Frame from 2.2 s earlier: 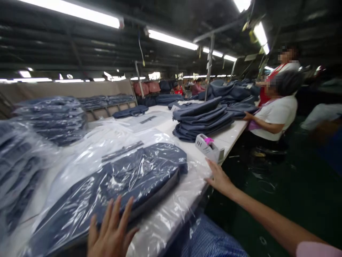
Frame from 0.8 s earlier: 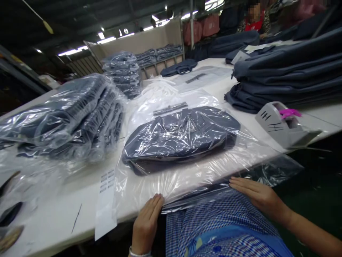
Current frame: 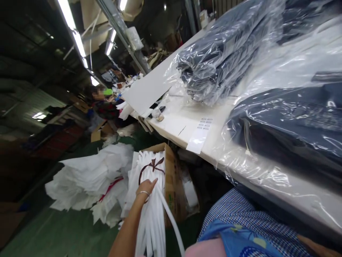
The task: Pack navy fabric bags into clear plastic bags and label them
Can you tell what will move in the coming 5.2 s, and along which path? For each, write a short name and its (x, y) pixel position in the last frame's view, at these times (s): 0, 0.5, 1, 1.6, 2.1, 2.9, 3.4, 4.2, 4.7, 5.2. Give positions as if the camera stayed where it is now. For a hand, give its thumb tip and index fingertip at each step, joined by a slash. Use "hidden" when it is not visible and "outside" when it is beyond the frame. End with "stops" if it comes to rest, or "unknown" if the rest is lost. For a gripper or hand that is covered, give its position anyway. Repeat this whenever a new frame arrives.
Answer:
navy fabric bag in clear plastic bag: (305, 132) (305, 132) (305, 132) (294, 131) (298, 131) (329, 133) (303, 129) (315, 143) (325, 147) (322, 147)
white foam strip: (171, 218) (186, 197) (218, 152) hidden outside outside hidden hidden hidden hidden

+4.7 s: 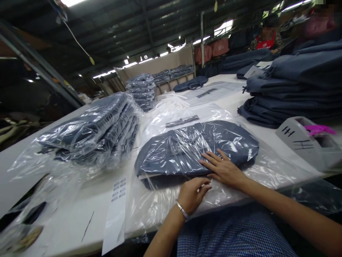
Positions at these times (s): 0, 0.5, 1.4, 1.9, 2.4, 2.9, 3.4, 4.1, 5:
navy fabric bag in clear plastic bag: (195, 152) (194, 150) (187, 155) (193, 147) (186, 155) (188, 154) (190, 153) (193, 150) (203, 148)
left hand: (207, 181)/(209, 179) (171, 171)/(169, 159) (172, 180)/(175, 169) unknown
right hand: (207, 170)/(199, 159) (222, 162)/(217, 148) (232, 158)/(229, 144) (225, 158)/(221, 144) (236, 161)/(233, 144) (253, 177)/(245, 162) (249, 215)/(239, 212) (208, 148)/(209, 150) (209, 149)/(208, 149)

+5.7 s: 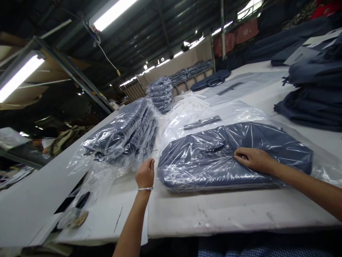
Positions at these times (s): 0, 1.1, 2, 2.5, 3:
navy fabric bag in clear plastic bag: (230, 157) (204, 158) (202, 160) stops
left hand: (158, 163)/(158, 162) (178, 177)/(184, 173) unknown
right hand: (238, 158)/(238, 159) outside/(339, 204) outside/(331, 129) outside outside

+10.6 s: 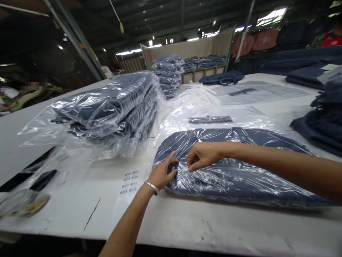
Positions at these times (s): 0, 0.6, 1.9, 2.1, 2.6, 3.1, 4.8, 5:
navy fabric bag in clear plastic bag: (235, 166) (228, 163) (254, 169) (249, 168) (311, 194) (295, 174) (230, 196) (230, 196)
white sheet of barcode labels: (125, 200) (125, 200) (125, 200) (125, 200) (125, 200) (125, 200) (126, 206) (124, 209)
left hand: (176, 171)/(175, 150) (177, 172)/(172, 148) (219, 187)/(219, 166) (220, 192)/(235, 172) (240, 196)/(253, 167) (219, 172)/(205, 158) (115, 230)/(92, 238) (116, 235)/(99, 241)
right hand: (192, 172)/(192, 172) (182, 166)/(183, 161) (257, 208)/(255, 202) (254, 212)/(255, 200) (308, 197)/(303, 183) outside/(329, 105) outside/(228, 254) outside/(167, 256)

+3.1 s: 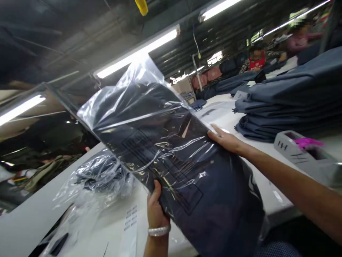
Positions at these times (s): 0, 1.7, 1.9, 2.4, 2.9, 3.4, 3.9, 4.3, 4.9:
navy fabric bag in clear plastic bag: (179, 168) (182, 194) stops
white sheet of barcode labels: (130, 234) (132, 242) (130, 246) outside outside outside outside outside outside
left hand: (158, 178)/(159, 174) outside outside outside outside outside outside outside outside
right hand: (205, 133)/(208, 128) (196, 243)/(192, 234) (157, 256)/(157, 253) outside outside outside outside outside outside

